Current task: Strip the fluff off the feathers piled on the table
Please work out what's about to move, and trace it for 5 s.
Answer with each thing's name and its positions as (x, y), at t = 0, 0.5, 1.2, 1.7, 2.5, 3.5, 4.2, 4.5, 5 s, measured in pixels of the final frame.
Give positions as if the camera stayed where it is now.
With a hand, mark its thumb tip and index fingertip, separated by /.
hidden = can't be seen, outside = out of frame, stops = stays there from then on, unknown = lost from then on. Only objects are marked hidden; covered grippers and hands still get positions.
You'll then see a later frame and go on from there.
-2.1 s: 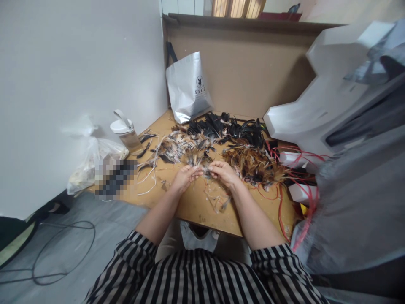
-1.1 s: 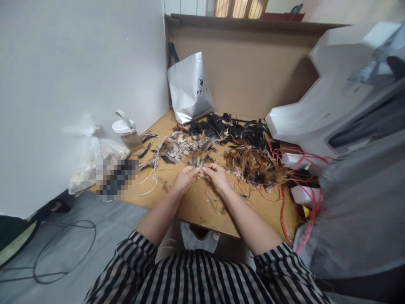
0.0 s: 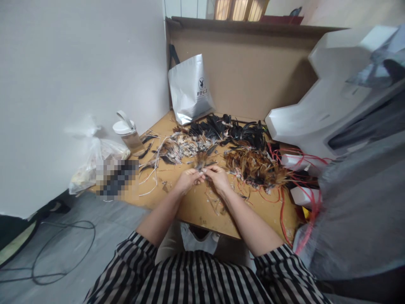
bunch of brown feathers: (202, 160) (175, 151) (154, 159) (166, 153) (201, 151) (201, 165) (206, 172) (205, 162) (205, 166)
left hand: (204, 174)/(203, 177) (186, 161)/(187, 163) (163, 167)/(164, 168) (177, 168)/(177, 167) (201, 164)/(199, 167) (198, 175)/(195, 179) (206, 191)/(201, 194) (202, 170)/(200, 173) (198, 176)/(198, 180)
right hand: (203, 169)/(205, 170) (199, 163)/(199, 164) (173, 164)/(174, 166) (202, 162)/(203, 163) (212, 169)/(209, 169) (208, 175)/(206, 175) (204, 177)/(203, 179) (206, 172)/(204, 173) (202, 178)/(199, 181)

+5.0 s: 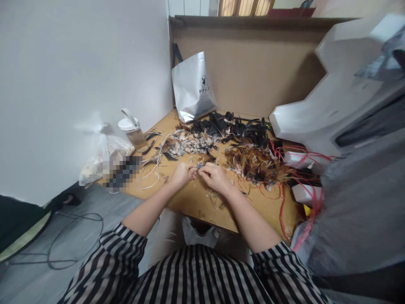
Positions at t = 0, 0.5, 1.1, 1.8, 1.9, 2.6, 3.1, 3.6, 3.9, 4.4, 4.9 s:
bunch of brown feathers: (205, 162) (207, 160) (205, 167) (205, 162) (205, 162) (205, 159) (209, 160) (209, 160) (210, 160) (221, 155) (218, 158)
right hand: (201, 173)/(199, 176) (203, 166)/(200, 169) (201, 174)/(200, 177) (203, 173)/(201, 175) (202, 173)/(200, 175) (203, 166)/(202, 167) (204, 164)/(209, 170) (205, 163)/(211, 170) (205, 163)/(211, 169) (217, 157)/(222, 165) (212, 161)/(217, 167)

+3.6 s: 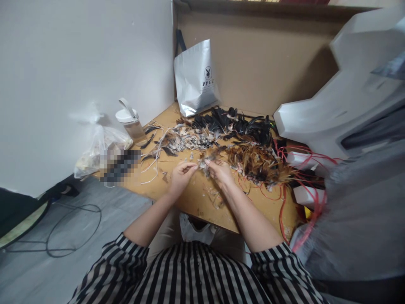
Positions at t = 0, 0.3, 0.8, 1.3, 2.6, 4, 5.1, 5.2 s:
bunch of brown feathers: (211, 157) (211, 157) (223, 152) (220, 155) (207, 159) (197, 163) stops
left hand: (199, 168)/(198, 166) (207, 170)/(202, 162) (192, 162)/(196, 154) (211, 166)/(213, 162) (200, 168)/(199, 168) (196, 175)/(196, 175) (194, 173)/(193, 172) (194, 174)/(193, 172)
right hand: (206, 160)/(212, 167) (206, 160)/(212, 167) (219, 154)/(224, 162) (213, 158)/(218, 165) (201, 166)/(203, 171) (198, 170)/(197, 172) (199, 175)/(197, 176) (199, 176)/(197, 177)

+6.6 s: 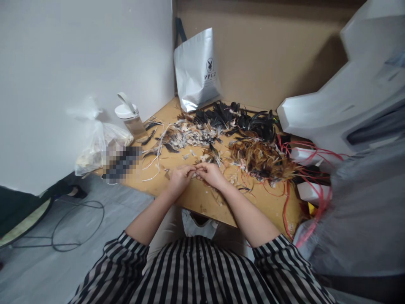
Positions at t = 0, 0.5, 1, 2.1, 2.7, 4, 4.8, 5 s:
bunch of brown feathers: (204, 161) (204, 162) (205, 161) (199, 158) (214, 146) (237, 152) (266, 162) (268, 163)
left hand: (194, 172)/(197, 171) (194, 172)/(197, 171) (191, 170)/(191, 170) (198, 168)/(193, 166) (213, 160)/(211, 158) (210, 158)/(211, 156) (206, 155)/(206, 154) (203, 153)/(204, 153)
right hand: (197, 173)/(194, 169) (197, 172)/(195, 172) (203, 168)/(199, 170) (205, 163)/(202, 159) (214, 155)/(214, 155) (243, 156)/(242, 158) (265, 170)/(269, 169) (279, 168)/(284, 163)

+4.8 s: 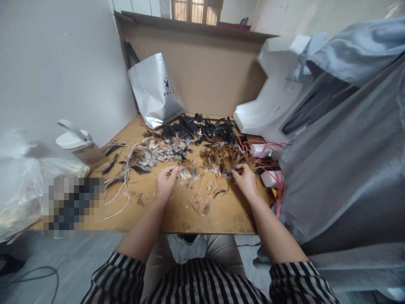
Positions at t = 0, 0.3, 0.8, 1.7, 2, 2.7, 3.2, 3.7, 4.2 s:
left hand: (178, 169)/(179, 168) (175, 168)/(176, 167) (170, 166)/(173, 169) (174, 167)/(177, 168) (182, 171)/(183, 172) (180, 170)/(180, 170) (184, 174)/(185, 174) (186, 179)/(187, 179) (184, 174)/(182, 173)
right hand: (233, 170)/(236, 169) (242, 166)/(245, 161) (198, 174)/(198, 177) (184, 171)/(184, 173) (183, 174)/(183, 176) (196, 190)/(192, 185) (193, 177)/(194, 177) (193, 169)/(194, 171) (186, 171)/(188, 173)

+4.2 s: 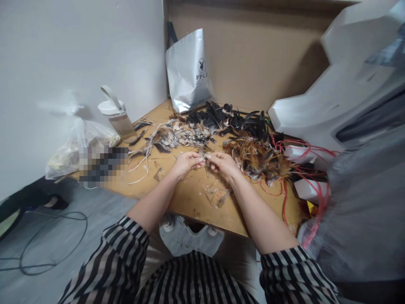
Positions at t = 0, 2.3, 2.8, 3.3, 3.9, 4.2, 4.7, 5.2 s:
small tuft of grey-brown feathers: (204, 152) (185, 149) (203, 149) (204, 150) (203, 151) (203, 151) (205, 150) (206, 151)
left hand: (204, 160)/(201, 159) (198, 154)/(200, 157) (202, 156)/(202, 156) (204, 158)/(204, 157) (202, 155)/(200, 155) (201, 155)/(200, 155) (202, 156)/(201, 156) (205, 160)/(205, 159)
right hand: (207, 156)/(208, 159) (175, 141)/(178, 145) (205, 150)/(206, 153) (204, 151)/(206, 154) (219, 152)/(220, 155) (218, 161)/(220, 165) (213, 155)/(215, 158) (208, 153)/(210, 155)

